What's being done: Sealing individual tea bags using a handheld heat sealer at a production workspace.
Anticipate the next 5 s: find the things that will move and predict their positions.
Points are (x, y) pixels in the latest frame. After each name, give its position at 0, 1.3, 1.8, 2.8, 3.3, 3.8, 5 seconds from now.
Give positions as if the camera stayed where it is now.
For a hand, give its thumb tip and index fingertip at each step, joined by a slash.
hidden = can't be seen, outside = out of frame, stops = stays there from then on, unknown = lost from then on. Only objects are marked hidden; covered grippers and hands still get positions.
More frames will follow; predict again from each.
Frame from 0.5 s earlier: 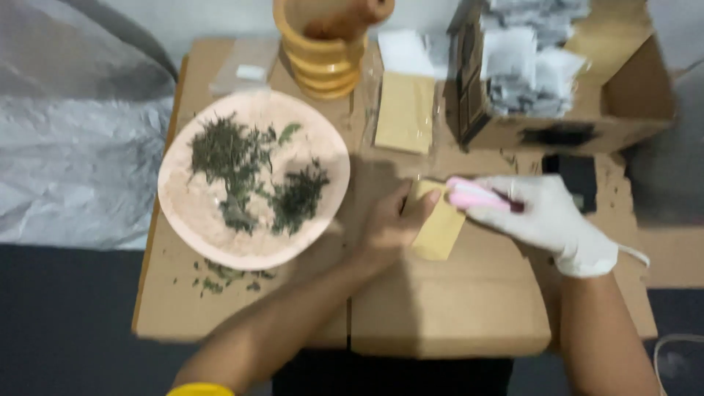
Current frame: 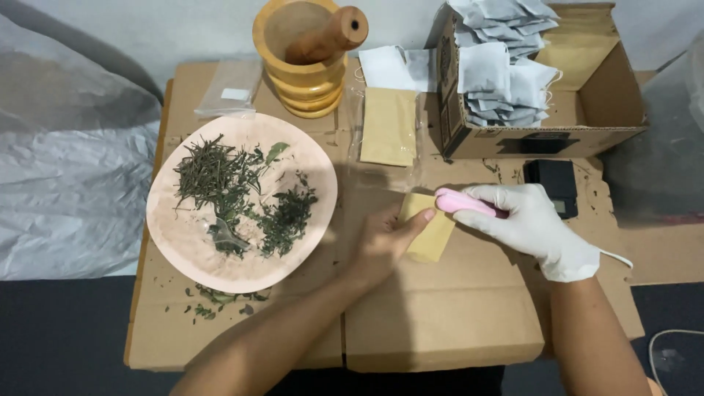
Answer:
pink handheld heat sealer: (470, 205) (452, 212) (450, 214) (455, 222) (450, 222) (473, 187) (442, 185)
tan paper tea sachet: (428, 229) (436, 246) (429, 241) hidden hidden (410, 191) (412, 219)
left hand: (437, 205)/(434, 219) (427, 230)/(428, 215) (434, 224)/(434, 197) (430, 226)/(436, 195) (422, 222)/(429, 210) (393, 193)/(405, 182) (401, 187)/(403, 192)
right hand: (454, 221)/(458, 202) (442, 222)/(446, 208) (437, 226)/(448, 208) (461, 225)/(462, 206) (456, 230)/(460, 205) (461, 221)/(476, 164) (442, 204)/(443, 203)

